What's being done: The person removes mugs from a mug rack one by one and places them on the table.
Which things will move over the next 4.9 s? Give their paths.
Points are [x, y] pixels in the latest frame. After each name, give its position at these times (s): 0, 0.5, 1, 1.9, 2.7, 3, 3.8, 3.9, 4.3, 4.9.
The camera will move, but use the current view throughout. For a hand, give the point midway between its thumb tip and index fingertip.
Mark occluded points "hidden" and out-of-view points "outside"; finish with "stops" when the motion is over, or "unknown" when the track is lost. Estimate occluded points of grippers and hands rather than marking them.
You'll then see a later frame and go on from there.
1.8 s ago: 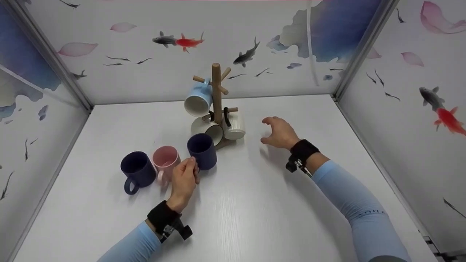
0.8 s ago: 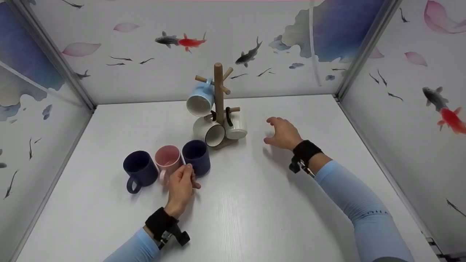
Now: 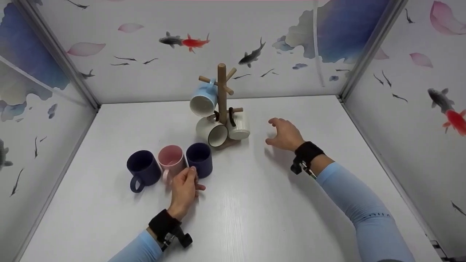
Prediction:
left hand: [199, 174] [203, 175] [206, 176] [197, 168] [207, 151] [211, 154] [224, 160] [224, 161] [228, 166] [229, 169]
right hand: [271, 132] [272, 126] [271, 128] [270, 128] [262, 126] [255, 123] [251, 116] [251, 116] [248, 116] [246, 117]

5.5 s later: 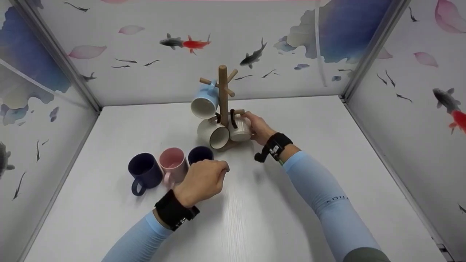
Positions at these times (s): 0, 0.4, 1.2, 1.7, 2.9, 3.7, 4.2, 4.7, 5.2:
white ribbed mug with black handle: [240, 128] [240, 128] [240, 128] [242, 129] [248, 126] [252, 125] [254, 123] stops
right hand: [245, 118] [243, 118] [244, 120] [242, 121] [249, 118] [254, 117] stops

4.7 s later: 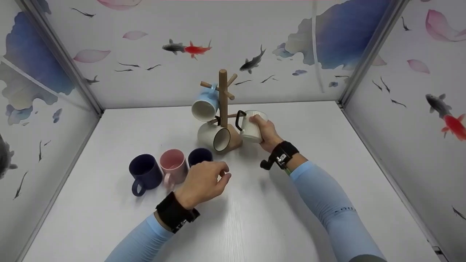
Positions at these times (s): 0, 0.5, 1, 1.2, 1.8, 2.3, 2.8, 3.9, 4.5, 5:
white ribbed mug with black handle: [253, 127] [255, 127] [255, 127] [254, 128] [250, 131] [247, 133] [244, 135] [242, 137] [241, 140] [242, 141]
left hand: [231, 175] [232, 170] [233, 162] [233, 159] [231, 147] [231, 141] [231, 140] [231, 143] [231, 147] [232, 150]
right hand: [254, 120] [256, 120] [256, 121] [255, 121] [250, 122] [247, 126] [245, 129] [242, 130] [241, 133] [242, 136]

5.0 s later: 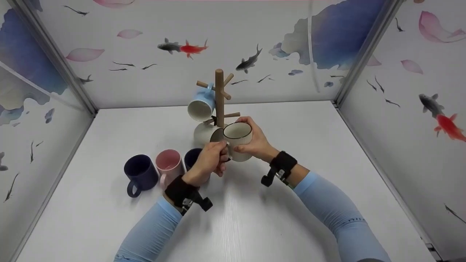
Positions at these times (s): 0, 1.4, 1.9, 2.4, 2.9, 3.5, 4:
white ribbed mug with black handle: [238, 141] [236, 145] [234, 145] [232, 148] [233, 152] [230, 155] [229, 158]
left hand: [229, 150] [229, 154] [230, 157] [231, 160] [232, 165] [232, 169] [229, 171]
right hand: [238, 136] [241, 134] [246, 129] [250, 134] [250, 137] stops

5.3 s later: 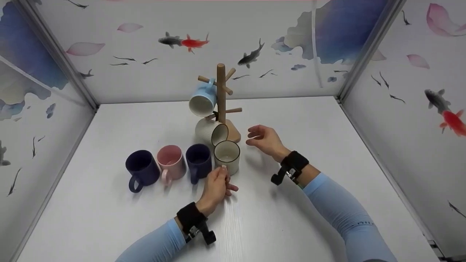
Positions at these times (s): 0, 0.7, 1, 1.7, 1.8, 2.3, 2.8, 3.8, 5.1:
left hand: [231, 174] [231, 175] [233, 176] [229, 180] [228, 179] [226, 169] [229, 157] [214, 94] [210, 83]
right hand: [251, 138] [252, 138] [252, 139] [251, 136] [251, 135] [250, 132] [247, 128] [239, 103] [230, 92]

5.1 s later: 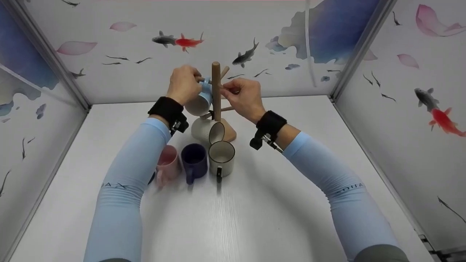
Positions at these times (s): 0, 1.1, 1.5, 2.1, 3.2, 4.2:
wooden mug rack: [217, 103] [217, 102] [217, 100] [220, 95] [229, 98] [229, 85]
light blue mug: [200, 100] [201, 100] [204, 102] [213, 103] [231, 106] [234, 105]
left hand: [205, 83] [203, 84] [204, 84] [213, 86] [235, 91] [235, 92]
right hand: [225, 92] [228, 87] [230, 83] [237, 79] [244, 72] [240, 104]

